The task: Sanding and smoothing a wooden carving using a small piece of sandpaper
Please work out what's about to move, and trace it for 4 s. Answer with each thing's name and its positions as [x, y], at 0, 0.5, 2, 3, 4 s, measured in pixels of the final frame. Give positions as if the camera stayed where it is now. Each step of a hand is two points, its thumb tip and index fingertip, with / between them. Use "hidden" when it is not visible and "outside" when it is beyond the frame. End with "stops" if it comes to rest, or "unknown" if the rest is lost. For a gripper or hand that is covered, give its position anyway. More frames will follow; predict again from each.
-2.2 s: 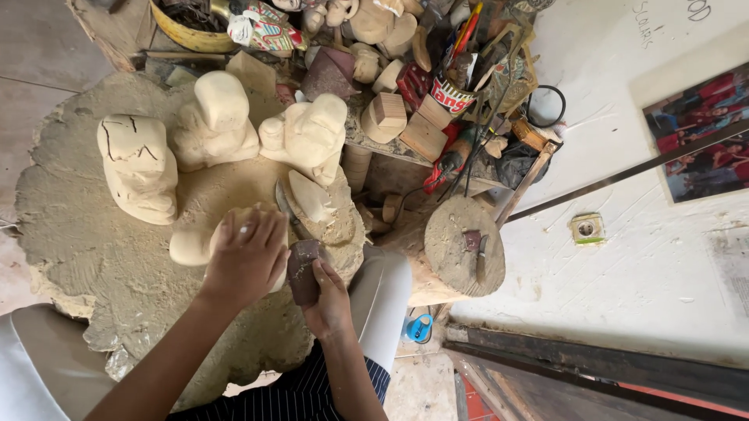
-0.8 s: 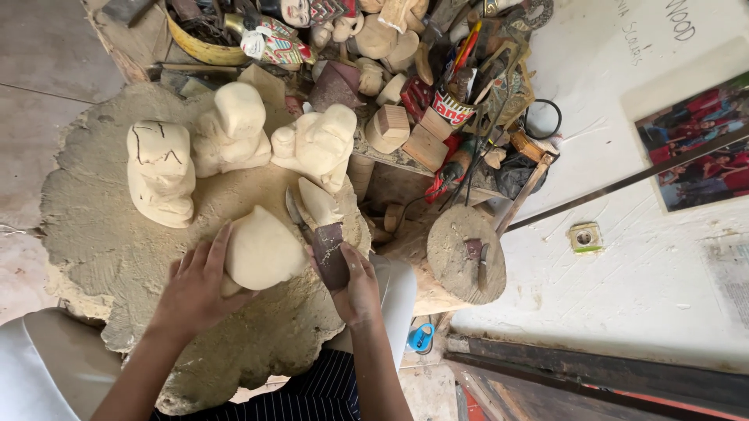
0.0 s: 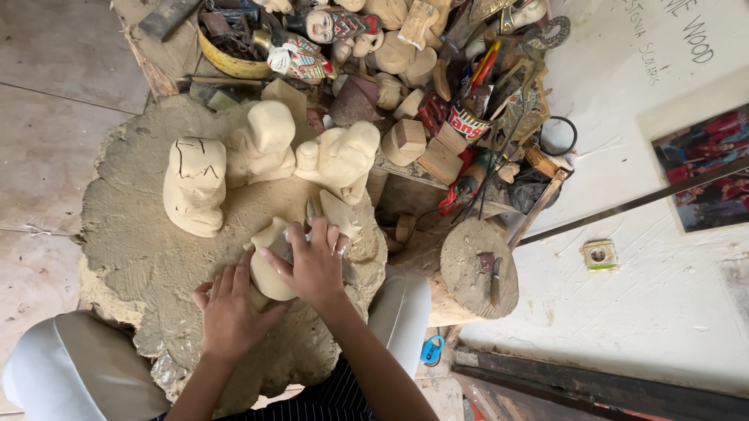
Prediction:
pale wooden figurine carving: [267, 264] [265, 268] [268, 264] [280, 248] [278, 262]
left hand: [293, 305]/[248, 253] [300, 301]/[247, 257] [298, 300]/[247, 259] [270, 294]/[248, 256] [301, 298]/[249, 256]
right hand: [262, 255]/[290, 236] [265, 239]/[285, 238] [287, 243]/[303, 258] [271, 268]/[281, 257] [320, 247]/[321, 261]

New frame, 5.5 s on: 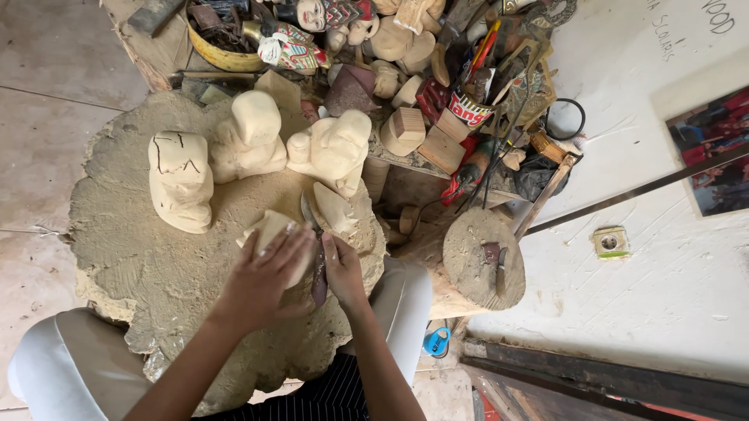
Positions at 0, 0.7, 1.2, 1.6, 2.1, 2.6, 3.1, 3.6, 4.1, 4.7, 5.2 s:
pale wooden figurine carving: [276, 243] [281, 253] [277, 263] [277, 263] [274, 260] [259, 281] [278, 267] [277, 250] [280, 251] [263, 260] [251, 266]
small maroon sandpaper piece: [318, 278] [315, 280] [325, 261] [330, 258] [327, 254] [318, 250] [302, 266] hidden hidden [300, 265] [281, 266]
left hand: [317, 310]/[314, 242] [282, 257]/[263, 218] [248, 254]/[246, 225] [308, 311]/[246, 245] [275, 302]/[250, 276] [283, 271]/[258, 236] [302, 253]/[296, 235] [290, 234]/[298, 239] [285, 235]/[295, 242] [246, 245]/[267, 240] [228, 250]/[252, 244]
right hand: [333, 232]/[323, 257] [325, 234]/[321, 254] [324, 249]/[324, 254] [331, 251]/[335, 241] [314, 257]/[323, 249] [313, 252]/[313, 251] [313, 251]/[301, 263] [311, 240]/[302, 275] [306, 243]/[303, 276] [294, 258]/[291, 261] [282, 273]/[277, 254]

